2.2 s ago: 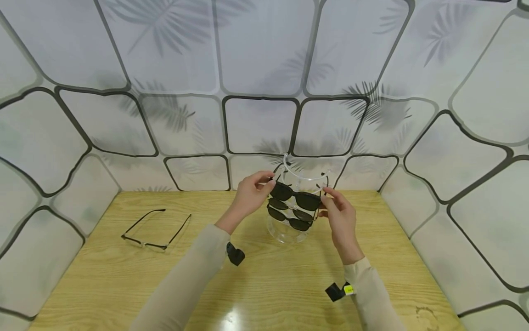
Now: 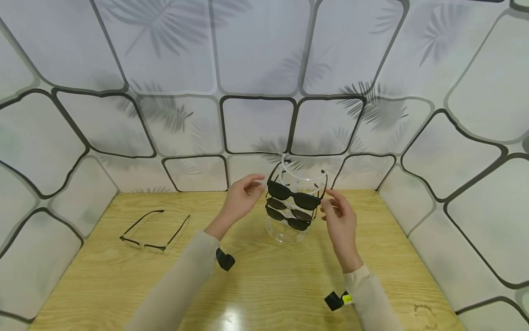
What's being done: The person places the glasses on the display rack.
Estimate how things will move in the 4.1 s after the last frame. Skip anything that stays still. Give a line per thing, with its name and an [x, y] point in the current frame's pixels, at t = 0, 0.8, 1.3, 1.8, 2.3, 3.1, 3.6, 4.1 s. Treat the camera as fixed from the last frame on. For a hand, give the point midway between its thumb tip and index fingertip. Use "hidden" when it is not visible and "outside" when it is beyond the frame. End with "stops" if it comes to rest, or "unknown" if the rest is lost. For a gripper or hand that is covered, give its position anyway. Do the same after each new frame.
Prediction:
left hand: [265, 182] [209, 195] [166, 206] [134, 215] [124, 223] [127, 230] stops
right hand: [324, 195] [272, 218] [235, 224] [206, 232] [187, 241] [169, 243] [161, 246] [161, 247]

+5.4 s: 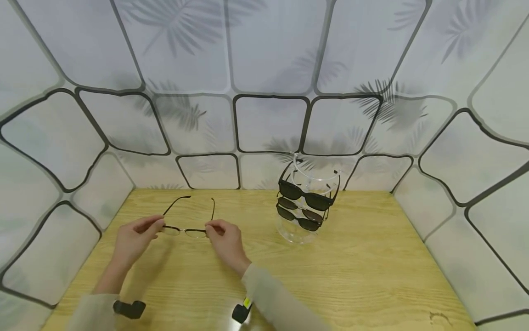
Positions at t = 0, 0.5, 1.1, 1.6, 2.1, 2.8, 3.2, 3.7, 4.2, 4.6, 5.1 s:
thin-framed clear-lens eyeglasses: [183, 230] [194, 222] [210, 214] [227, 203] [243, 194] [267, 185] [280, 181] [292, 179] [301, 180] [306, 179] [308, 179]
left hand: [163, 218] [171, 211] [188, 203] [202, 193] [219, 181] [244, 168] [257, 164] [271, 164] [281, 163] [285, 162] [288, 163]
right hand: [205, 226] [217, 216] [236, 206] [254, 197] [271, 190] [296, 183] [308, 180] [321, 180] [330, 180] [333, 179] [336, 179]

